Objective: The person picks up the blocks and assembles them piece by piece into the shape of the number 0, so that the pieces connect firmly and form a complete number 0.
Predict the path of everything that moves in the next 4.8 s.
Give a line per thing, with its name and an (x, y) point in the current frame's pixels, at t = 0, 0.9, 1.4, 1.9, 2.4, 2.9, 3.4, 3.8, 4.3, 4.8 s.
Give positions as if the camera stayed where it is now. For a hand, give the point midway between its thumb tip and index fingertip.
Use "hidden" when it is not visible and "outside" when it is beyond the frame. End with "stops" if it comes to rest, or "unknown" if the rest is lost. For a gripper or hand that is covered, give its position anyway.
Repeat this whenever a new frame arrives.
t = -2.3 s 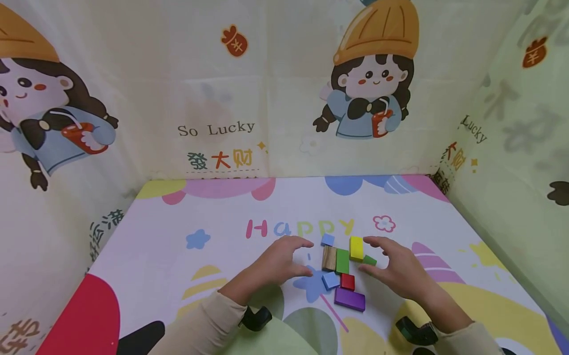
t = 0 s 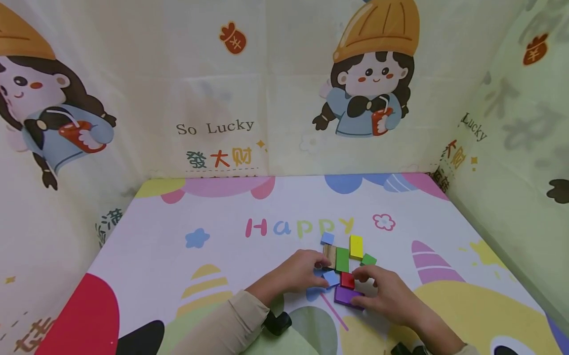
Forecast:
purple rectangular block: (349, 297) (350, 295) (348, 292) (347, 288) (343, 279) (342, 275) (340, 265) (340, 265) (344, 277) (344, 284)
light blue square block: (331, 278) (331, 278) (331, 277) (327, 274) (322, 274) (321, 273) (322, 266) (321, 266) (320, 268) (320, 271)
red square block: (347, 280) (347, 279) (347, 277) (344, 272) (341, 265) (340, 261) (339, 252) stops
green rectangular block: (342, 259) (342, 259) (342, 258) (342, 254) (342, 248) (343, 244) (340, 236) stops
natural wood rectangular block: (329, 256) (329, 256) (329, 256) (329, 256) (328, 255) (328, 253) (326, 245) stops
left hand: (331, 281) (331, 283) (332, 283) (326, 280) (321, 279) (321, 278) (322, 272) (322, 271) (320, 272) (321, 276)
right hand: (351, 292) (350, 300) (351, 297) (350, 291) (346, 282) (346, 277) (344, 268) (345, 268) (348, 280) (348, 286)

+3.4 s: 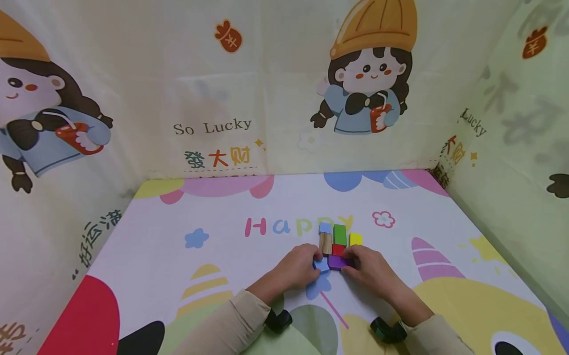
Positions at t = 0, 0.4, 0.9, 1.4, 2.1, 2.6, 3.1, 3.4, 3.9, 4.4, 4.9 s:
purple rectangular block: (340, 263) (340, 264) (344, 276) (344, 282) (341, 287) (340, 290) stops
light blue square block: (321, 264) (320, 264) (319, 267) (319, 269) (319, 273) (320, 274) stops
left hand: (322, 270) (321, 270) (320, 271) (320, 275) (320, 278) (320, 279) (321, 281) stops
right hand: (344, 266) (345, 267) (348, 279) (348, 285) (345, 290) (342, 293) stops

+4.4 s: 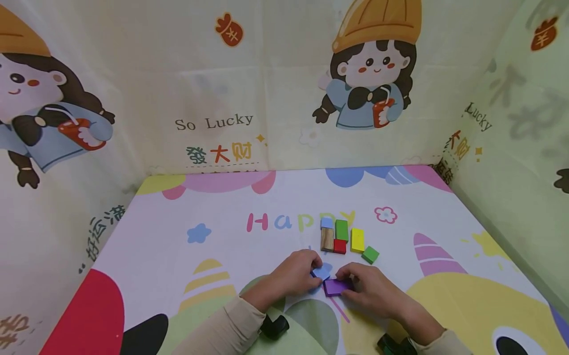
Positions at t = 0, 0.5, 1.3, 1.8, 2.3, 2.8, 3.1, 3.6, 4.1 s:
left hand: (322, 279) (321, 280) (324, 281) (330, 281) stops
right hand: (340, 290) (340, 289) (339, 289) (339, 288) (355, 272) (370, 262) (375, 258) stops

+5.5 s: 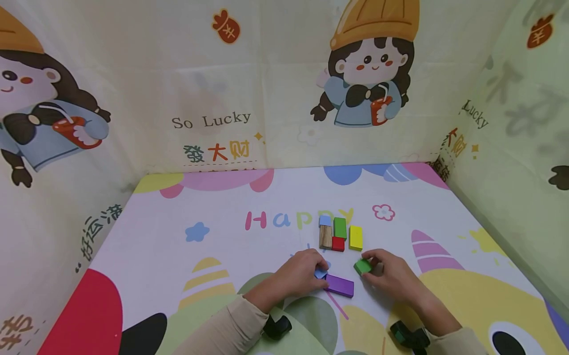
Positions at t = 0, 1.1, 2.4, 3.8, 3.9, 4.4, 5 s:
green square block: (363, 267) (358, 273) (356, 274) (351, 269) stops
right hand: (364, 270) (357, 277) (358, 276) (353, 273) stops

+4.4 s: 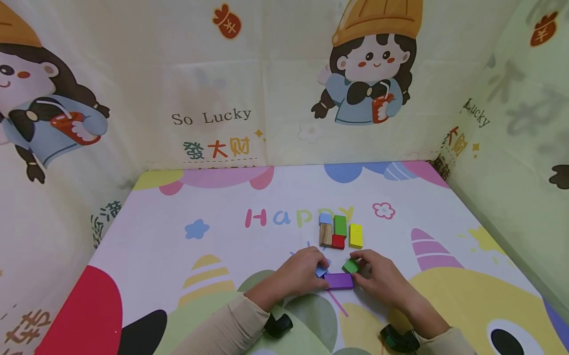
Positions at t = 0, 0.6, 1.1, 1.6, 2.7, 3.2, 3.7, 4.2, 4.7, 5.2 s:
right hand: (353, 270) (353, 270) (353, 270) (354, 269) (350, 274) (350, 273) (356, 261) (364, 245) (362, 239) (362, 238)

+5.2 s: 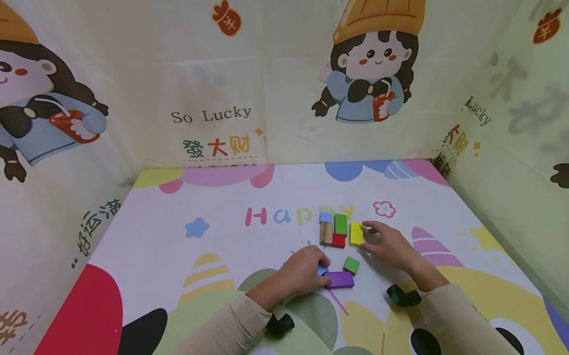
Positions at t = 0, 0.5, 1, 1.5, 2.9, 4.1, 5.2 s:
yellow rectangular block: (357, 234) (356, 234) (355, 234) (351, 234) (327, 230) (341, 231) (345, 237)
red square block: (339, 241) (339, 241) (339, 241) (339, 240) (315, 236) stops
green rectangular block: (340, 224) (340, 224) (340, 224) (339, 223) (316, 220) stops
natural wood rectangular block: (326, 233) (326, 233) (326, 233) (326, 233) (303, 229) stops
light blue square block: (326, 217) (326, 217) (326, 217) (326, 217) (305, 214) stops
right hand: (362, 237) (362, 236) (360, 236) (354, 236) (331, 232) (347, 231) (349, 241)

